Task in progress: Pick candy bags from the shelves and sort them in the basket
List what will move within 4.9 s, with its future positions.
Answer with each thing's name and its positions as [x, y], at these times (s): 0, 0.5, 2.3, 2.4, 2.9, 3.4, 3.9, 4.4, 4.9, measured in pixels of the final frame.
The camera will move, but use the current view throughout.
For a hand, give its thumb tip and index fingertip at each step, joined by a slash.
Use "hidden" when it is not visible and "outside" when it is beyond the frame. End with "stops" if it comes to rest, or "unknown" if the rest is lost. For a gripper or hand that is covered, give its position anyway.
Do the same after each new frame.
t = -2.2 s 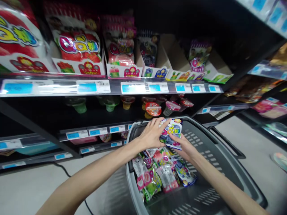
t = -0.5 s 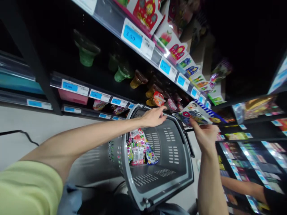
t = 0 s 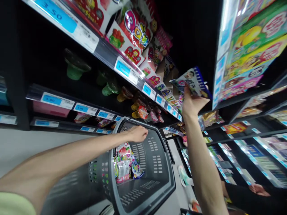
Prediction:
green apple QQ candy bag: hidden hidden hidden hidden [104, 153] [106, 151] [138, 141] [152, 136] [151, 137]
left hand: [145, 135]/[145, 138] [145, 136]/[144, 139] [126, 141]/[124, 140] [127, 142]/[124, 141] [128, 144]/[124, 141] [128, 143]/[125, 140] [147, 133]/[145, 127] [149, 147]/[159, 133] [147, 148]/[158, 132]

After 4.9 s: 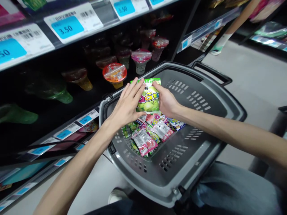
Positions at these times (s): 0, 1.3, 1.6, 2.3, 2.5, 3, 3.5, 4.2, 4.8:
green apple QQ candy bag: [148, 96] [149, 93] [150, 93] [148, 93] [148, 93] [149, 93] [148, 95] [143, 101] [148, 91]
left hand: [152, 114]/[150, 83] [153, 112]/[148, 81] [152, 110]/[148, 80] [149, 106]/[148, 80] [149, 105]/[148, 79] [147, 103]/[147, 80] [152, 107]/[146, 82] [141, 92]/[136, 89] [149, 108]/[143, 91]
right hand: [153, 82]/[142, 87] [156, 78]/[143, 82] [156, 78]/[144, 81] [155, 79]/[143, 81] [155, 80]/[143, 81] [154, 81]/[141, 83] [152, 85]/[145, 86] [146, 89]/[142, 93] [155, 76]/[147, 79]

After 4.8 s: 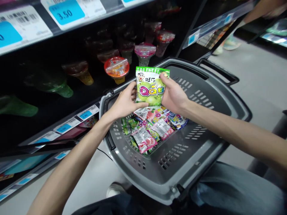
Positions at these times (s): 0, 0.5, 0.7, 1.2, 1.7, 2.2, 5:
green apple QQ candy bag: [151, 87] [152, 86] [147, 87] [155, 84] [150, 73] outside hidden
right hand: [159, 71]/[150, 75] [162, 68]/[153, 73] [155, 77]/[150, 79] [155, 79]/[142, 77] [151, 89]/[149, 69] [183, 20]/outside outside

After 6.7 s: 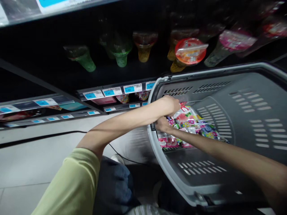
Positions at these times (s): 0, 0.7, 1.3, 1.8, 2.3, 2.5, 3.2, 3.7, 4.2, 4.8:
green apple QQ candy bag: hidden [191, 105] [221, 87] [233, 82] [230, 86] [229, 86] [227, 86] [227, 86] [227, 87] [225, 87]
left hand: [171, 112]/[173, 111] [203, 93]/[204, 80] [206, 109]/[230, 66] [218, 108]/[238, 55] [215, 111]/[234, 58] [213, 111]/[233, 58] [210, 111]/[230, 59] [211, 111]/[232, 58] [215, 112]/[229, 59] [211, 111]/[231, 61]
right hand: [152, 123]/[153, 121] [199, 92]/[199, 94] [249, 69]/[247, 70] [267, 65]/[238, 76] [268, 65]/[240, 76] [277, 63]/[237, 77] [270, 64]/[235, 75] [269, 64]/[234, 76] [267, 64]/[234, 75] [273, 62]/[233, 74]

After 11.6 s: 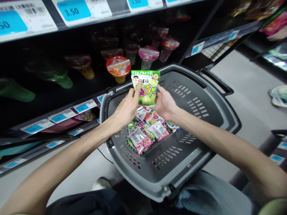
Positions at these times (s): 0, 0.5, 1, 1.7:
left hand: [142, 103]/[144, 81] [145, 103]/[141, 80] [145, 103]/[140, 79] [147, 104]/[136, 78]

